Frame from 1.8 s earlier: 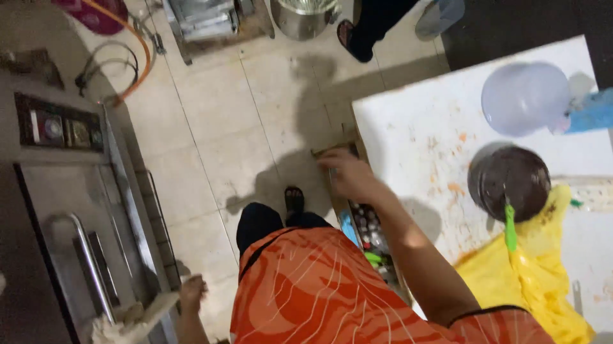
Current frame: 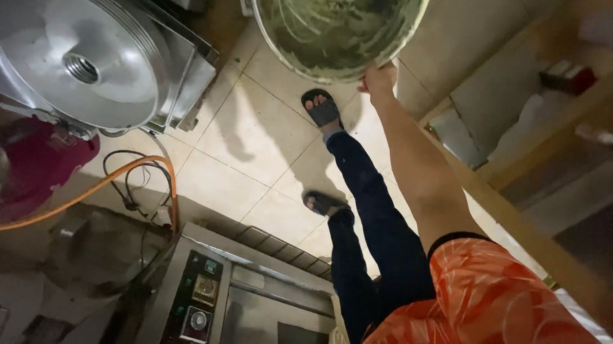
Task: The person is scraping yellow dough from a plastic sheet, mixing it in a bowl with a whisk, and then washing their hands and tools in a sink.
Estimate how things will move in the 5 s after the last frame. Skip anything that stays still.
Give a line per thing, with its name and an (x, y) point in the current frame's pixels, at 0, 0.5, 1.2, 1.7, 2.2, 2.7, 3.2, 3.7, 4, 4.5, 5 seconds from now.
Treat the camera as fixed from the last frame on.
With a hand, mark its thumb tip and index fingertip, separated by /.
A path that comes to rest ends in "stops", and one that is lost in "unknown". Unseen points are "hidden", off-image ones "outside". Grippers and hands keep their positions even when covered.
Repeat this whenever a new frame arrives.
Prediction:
steel mixing bowl with wire whisk: (337, 21) (335, 107) (297, 217) stops
right hand: (371, 63)/(372, 67) (364, 157)/(365, 154) (343, 258)/(347, 260) (430, 265)/(427, 248) (492, 307)/(495, 290) outside outside outside outside outside outside

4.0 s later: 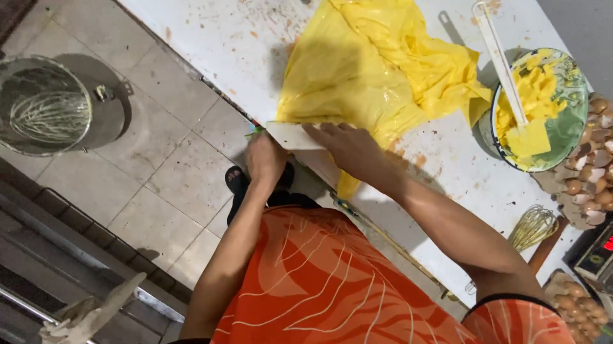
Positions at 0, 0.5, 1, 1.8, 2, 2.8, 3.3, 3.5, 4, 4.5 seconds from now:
white plastic dough scraper: (302, 136) (300, 128) (323, 123) (305, 86) (323, 52) (340, 76) (362, 52) (336, 107) (285, 149) (275, 144)
yellow plastic sheet with dough: (369, 76) (374, 70) (371, 80) (379, 85) (380, 84) (380, 95) (364, 109) (365, 102) (370, 88) (370, 91)
left hand: (285, 143)/(277, 144) (311, 139)/(307, 144) (285, 163)/(279, 175) (298, 150)/(298, 158) (296, 152)/(291, 164) (313, 135)/(313, 136) (294, 158)/(299, 160) (286, 153)/(283, 154) (267, 142)/(274, 141) (268, 139)/(271, 147)
right hand: (333, 147)/(308, 127) (311, 139)/(308, 123) (357, 139)/(342, 128) (328, 105)/(322, 87) (338, 75)/(338, 69) (343, 86)/(351, 75) (378, 79)/(365, 71) (358, 124)/(346, 105) (298, 159)/(289, 145) (283, 163)/(280, 144)

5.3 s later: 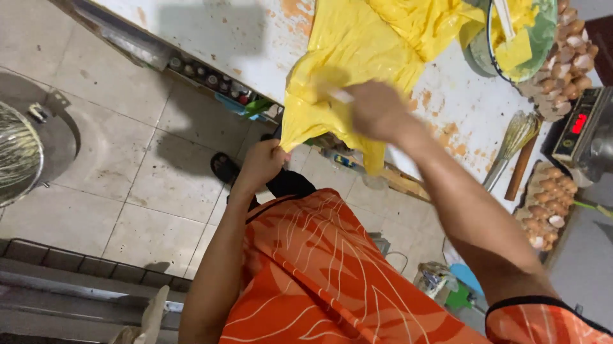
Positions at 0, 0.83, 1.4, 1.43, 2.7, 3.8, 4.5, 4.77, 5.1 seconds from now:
white plastic dough scraper: (337, 94) outside (306, 77) (304, 81) (303, 78) (300, 88) (315, 90) (315, 78) (327, 51)
yellow plastic sheet with dough: (369, 57) (357, 35) (362, 31) (362, 32) (382, 40) (371, 35) (370, 28) (373, 22) (369, 22)
left hand: (283, 152)/(284, 153) (319, 100)/(322, 83) (333, 85)/(326, 90) (334, 87)/(327, 91) (298, 121)/(300, 80) (287, 111)/(288, 127) (305, 112)/(304, 117) (306, 101)/(302, 109) (303, 116)/(296, 123)
right hand: (344, 116)/(340, 95) (373, 5)/outside (340, 90)/(324, 81) (341, 94)/(322, 82) (305, 90)/(295, 67) (297, 97)/(293, 78) (319, 107)/(312, 97) (314, 84)/(306, 67) (327, 56)/(322, 39)

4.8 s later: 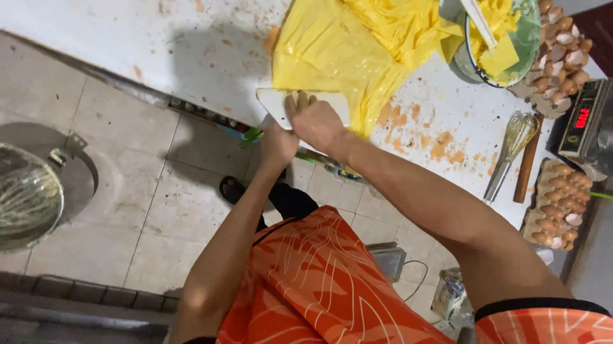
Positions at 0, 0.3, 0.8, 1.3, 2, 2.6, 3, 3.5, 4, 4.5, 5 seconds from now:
white plastic dough scraper: (299, 107) (307, 81) (318, 29) (312, 36) (324, 54) (427, 117) (379, 146) (410, 121) (281, 86) (301, 80) (300, 74)
yellow plastic sheet with dough: (350, 48) (344, 49) (349, 59) (354, 47) (361, 63) (371, 89) (369, 75) (370, 78) (366, 88) (370, 92) (378, 81)
left hand: (295, 127)/(293, 134) (293, 142)/(287, 150) (287, 170)/(284, 180) (298, 144)/(295, 150) (333, 204)/(329, 205) (313, 61)/(289, 36) (291, 21)/(289, 12) (280, 85)/(264, 86) (276, 95)/(272, 88) (269, 120)/(267, 126) (318, 90)/(292, 68)
right hand: (298, 113)/(290, 98) (308, 86)/(301, 71) (333, 42)/(326, 27) (318, 45)/(308, 25) (319, 65)/(317, 55) (429, 136)/(422, 119) (380, 153)/(373, 139) (422, 146)/(417, 124) (299, 109)/(291, 88) (302, 87)/(308, 80) (316, 97)/(314, 101)

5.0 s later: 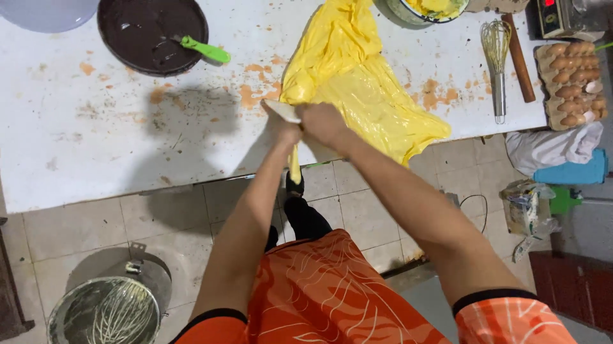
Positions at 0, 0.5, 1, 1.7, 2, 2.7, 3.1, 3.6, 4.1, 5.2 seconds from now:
white plastic dough scraper: (285, 111) (311, 102) (348, 106) (307, 111) (314, 92) (365, 97) (383, 113) (394, 119) (398, 114) (364, 105)
yellow plastic sheet with dough: (350, 81) (362, 86) (347, 86) (356, 99) (363, 97) (340, 101) (350, 99) (350, 99) (350, 99) (346, 96)
small yellow dough lump: hidden hidden hidden hidden hidden hidden (304, 61) (306, 74) outside hidden
left hand: (306, 115)/(276, 107) (297, 147)/(295, 148) (276, 137)/(256, 123) (306, 134)/(295, 134) (299, 130)/(295, 122) (289, 124)/(283, 105) (313, 91)/(296, 74) (305, 98)/(307, 71) outside (375, 133)/(365, 127)
right hand: (307, 122)/(308, 125) (310, 110)/(314, 93) (380, 112)/(358, 99) (301, 109)/(306, 99) (310, 96)/(317, 82) (397, 103)/(377, 96) (405, 118)/(390, 105) (409, 126)/(392, 106) (405, 121)/(397, 102) (386, 106)/(370, 98)

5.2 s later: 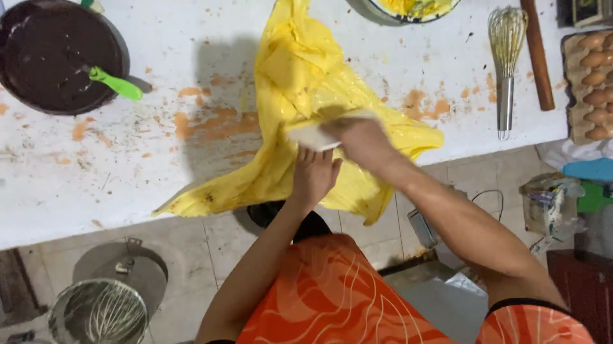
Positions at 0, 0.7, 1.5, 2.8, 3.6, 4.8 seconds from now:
white plastic dough scraper: (326, 132) (308, 102) hidden (427, 91) stops
yellow plastic sheet with dough: (306, 119) (314, 125) (318, 117) outside (348, 66) (345, 33)
left hand: (338, 165)/(328, 157) (341, 164)/(334, 141) (299, 92)/(243, 67) (434, 26)/outside (367, 20)/(358, 18) outside
right hand: (346, 139)/(327, 128) (309, 106)/(295, 91) (320, 55)/(268, 5) (375, 32)/(365, 8) outside outside

